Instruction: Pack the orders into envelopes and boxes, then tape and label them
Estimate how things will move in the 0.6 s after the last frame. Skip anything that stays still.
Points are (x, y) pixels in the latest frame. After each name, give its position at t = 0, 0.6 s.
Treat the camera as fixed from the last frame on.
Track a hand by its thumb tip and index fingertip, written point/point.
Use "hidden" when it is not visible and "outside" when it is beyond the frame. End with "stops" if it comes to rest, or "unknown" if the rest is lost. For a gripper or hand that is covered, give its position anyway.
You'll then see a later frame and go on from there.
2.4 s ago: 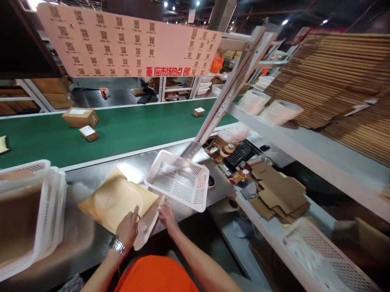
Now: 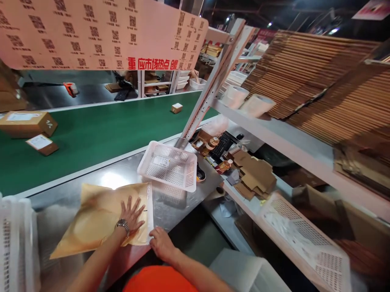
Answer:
left hand: (144, 221)/(144, 205) (139, 236)/(141, 201)

